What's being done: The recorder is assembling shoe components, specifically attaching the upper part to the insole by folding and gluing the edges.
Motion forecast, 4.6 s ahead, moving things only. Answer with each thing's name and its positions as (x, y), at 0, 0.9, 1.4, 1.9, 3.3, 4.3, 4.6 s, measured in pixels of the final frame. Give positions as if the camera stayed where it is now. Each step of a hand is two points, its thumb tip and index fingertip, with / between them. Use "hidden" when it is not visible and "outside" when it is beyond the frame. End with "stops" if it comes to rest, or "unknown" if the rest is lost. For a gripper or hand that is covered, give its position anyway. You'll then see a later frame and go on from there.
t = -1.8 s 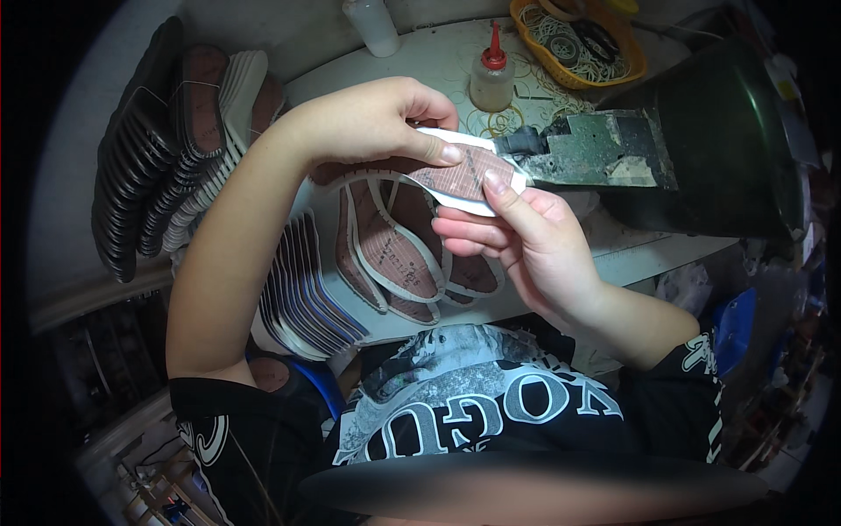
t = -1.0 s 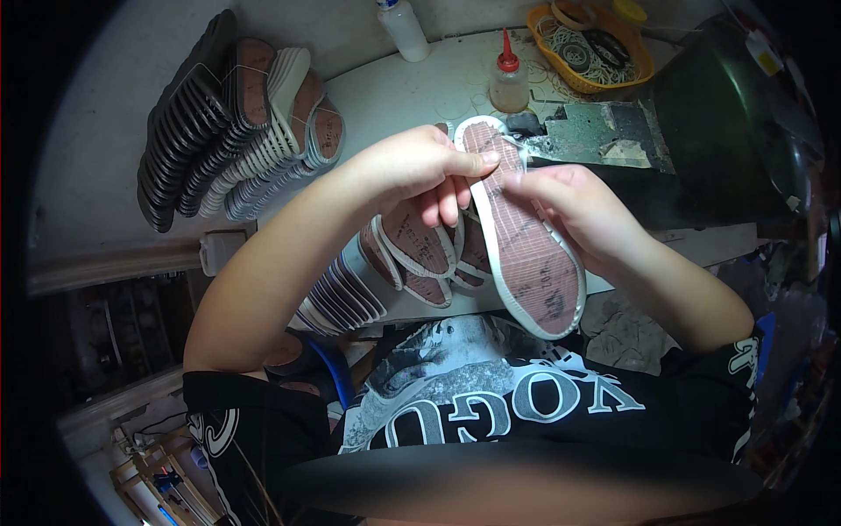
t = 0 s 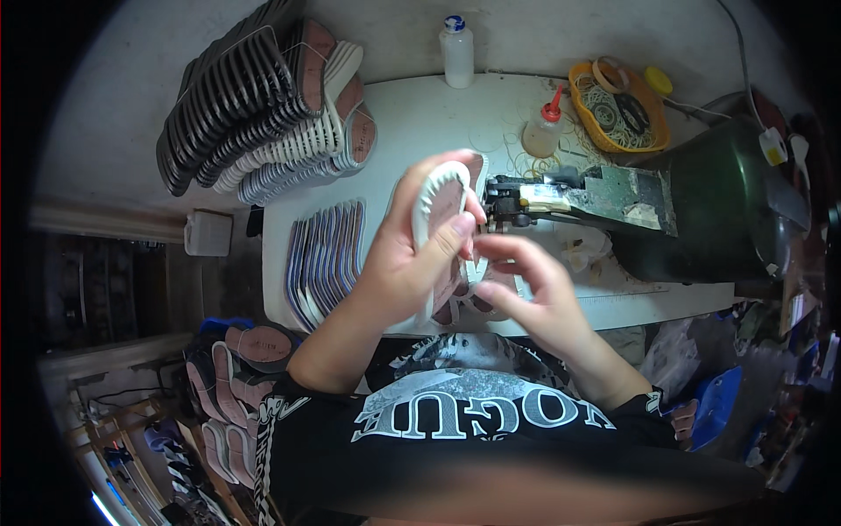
pink insole with white edging: (444, 237) (412, 256) (412, 256) (412, 256) hidden hidden hidden
pink insole with white edging: hidden (358, 257) (358, 257) (372, 246) (490, 237) (525, 205) (518, 198)
left hand: (465, 221)/(465, 160) (379, 277)/(354, 248) (355, 275)/(347, 282) (358, 287)/(342, 300) (493, 234)/(494, 211) (533, 153)/(520, 146) (525, 143)/(510, 145)
right hand: (483, 287)/(485, 245) (443, 292)/(450, 259) (501, 280)/(474, 254) (535, 288)/(487, 259) (511, 280)/(489, 285) (544, 260)/(524, 247) (524, 265)/(503, 260)

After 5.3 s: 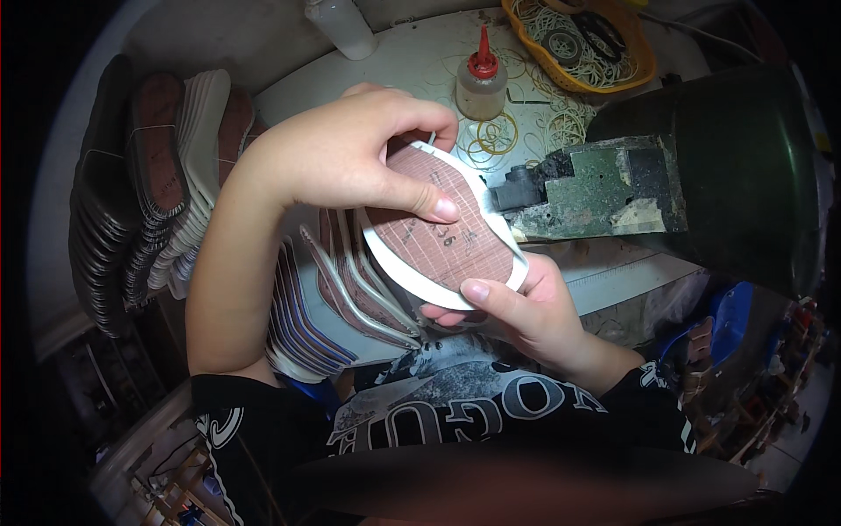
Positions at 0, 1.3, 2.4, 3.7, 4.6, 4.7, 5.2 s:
pink insole with white edging: (431, 217) (467, 290) (462, 232) (429, 327) (455, 249) (426, 268) (360, 377)
left hand: (442, 218)/(423, 162) (464, 217)/(437, 249) (430, 128)/(389, 176) (465, 229)/(423, 262) (415, 135)/(400, 186) (382, 152)/(399, 176) (366, 335)/(352, 290)
right hand: (470, 280)/(435, 276) (490, 283)/(468, 266) (476, 302)/(443, 307) (506, 243)/(461, 267) (498, 276)/(474, 281) (462, 330)/(449, 324) (420, 351)/(429, 331)

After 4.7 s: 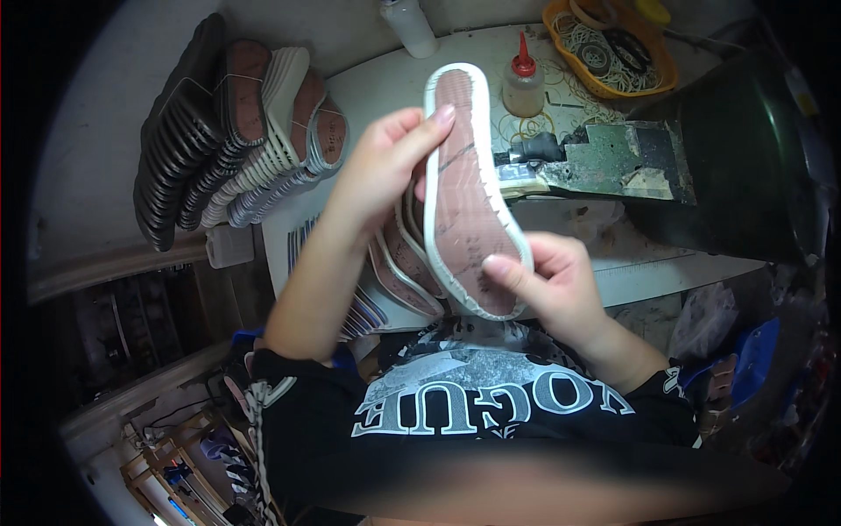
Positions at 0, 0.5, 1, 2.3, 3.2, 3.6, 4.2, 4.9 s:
pink insole with white edging: (468, 195) (405, 262) (411, 261) (488, 228) (367, 241) stops
pink insole with white edging: hidden hidden hidden hidden (305, 268) (281, 300) (414, 236) (468, 255)
left hand: (442, 114)/(452, 139) (409, 244)/(404, 208) (425, 254)/(412, 224) (470, 151)/(452, 147) (311, 273)/(300, 277) (282, 294)/(246, 293) (422, 282)/(388, 225) (460, 271)/(456, 223)
right hand: (493, 264)/(481, 264) (453, 275)/(464, 253) (469, 273)/(474, 260) (519, 305)/(502, 273) (429, 295)/(433, 268) (469, 271)/(454, 277) (541, 312)/(534, 283) (513, 270)/(474, 259)

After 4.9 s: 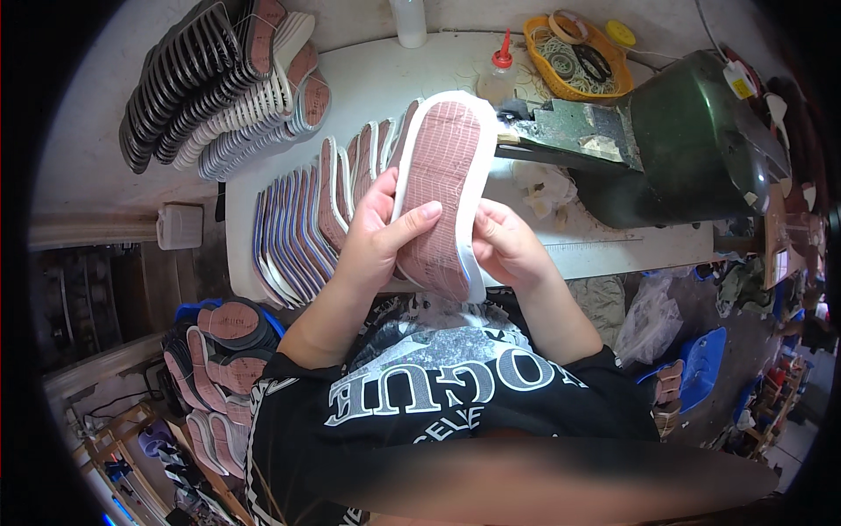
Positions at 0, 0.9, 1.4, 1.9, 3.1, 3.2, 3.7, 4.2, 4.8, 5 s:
pink insole with white edging: (442, 197) (434, 177) (469, 151) (474, 145) (440, 123) (437, 128) (423, 159) (485, 182) (477, 161) (479, 152)
left hand: (436, 205)/(432, 170) (455, 139)/(442, 114) (480, 90)/(463, 87) (489, 83)/(449, 73) (461, 115)/(443, 103) (458, 120)/(437, 111) (455, 130)/(418, 142) (493, 143)/(451, 186) (474, 112)/(437, 138) (476, 91)/(429, 120)
right hand: (483, 212)/(444, 208) (470, 232)/(451, 225) (498, 193)/(481, 186) (476, 226)/(464, 225) (483, 144)/(453, 146) (485, 145)/(455, 146) (499, 136)/(473, 146) (487, 191)/(478, 184) (479, 232)/(467, 235) (479, 204)/(464, 215)

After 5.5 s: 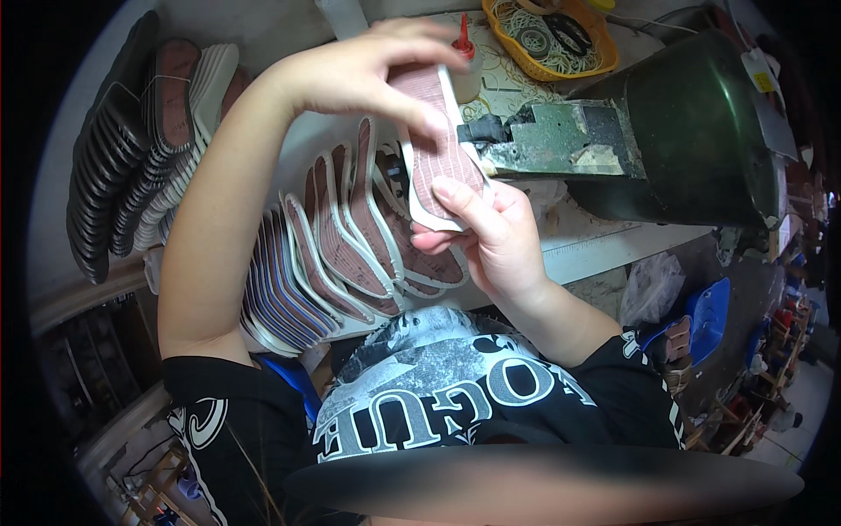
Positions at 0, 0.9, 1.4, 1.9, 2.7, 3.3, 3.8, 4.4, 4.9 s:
pink insole with white edging: (434, 131) (409, 165) (413, 253) (390, 240) (451, 182) (397, 298) (308, 377) (318, 373) (323, 385)
left hand: (428, 130)/(456, 64) (430, 165)/(401, 146) (448, 173)/(417, 201) (435, 167)/(414, 196) (449, 104)/(404, 148) (402, 284)/(415, 225) (391, 321)/(384, 298) (427, 377)/(408, 302) (418, 370)/(391, 298)
right hand: (450, 183)/(427, 195) (474, 179)/(439, 184) (492, 165)/(456, 174) (483, 174)/(446, 184) (494, 219)/(471, 218) (454, 286)/(467, 240) (442, 376)/(429, 258) (438, 371)/(389, 288) (406, 363)/(383, 295)

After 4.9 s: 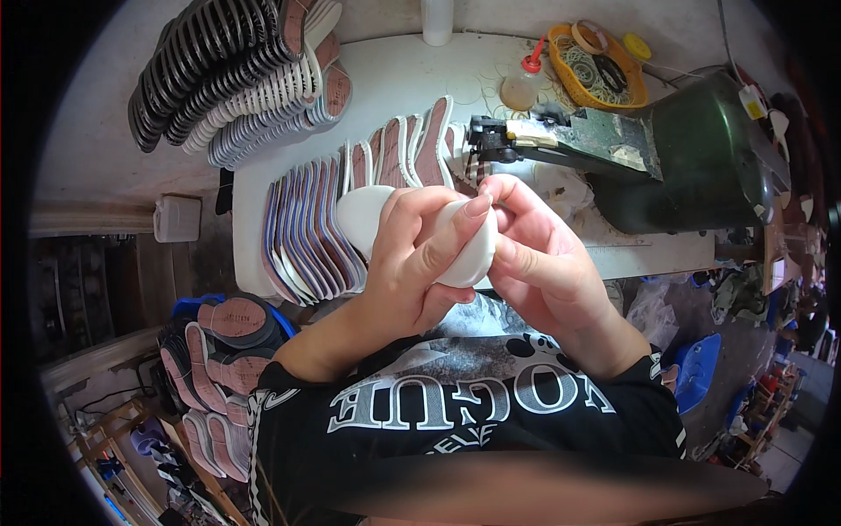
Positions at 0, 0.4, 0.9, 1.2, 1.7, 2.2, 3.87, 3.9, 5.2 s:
pink insole with white edging: (427, 234) (461, 263) (460, 253) (463, 267) (465, 158) (443, 129) (359, 184) stops
pink insole with white edging: hidden hidden hidden hidden hidden hidden (489, 204) (498, 200) (512, 148)
left hand: (484, 285)/(486, 196) (449, 250)/(492, 251) (465, 228)/(479, 249) (475, 228)/(488, 269) (470, 144)/(448, 142) (468, 113)/(438, 116) (486, 171)/(494, 154) (492, 172)/(505, 159) (518, 91)/(497, 88)
right hand: (500, 242)/(481, 191) (514, 244)/(503, 237) (507, 229)/(511, 220) (518, 239)/(509, 255) (512, 205)/(469, 206) (524, 133)/(478, 153) (511, 225)/(485, 201) (511, 218)/(485, 195) (530, 207)/(516, 199)

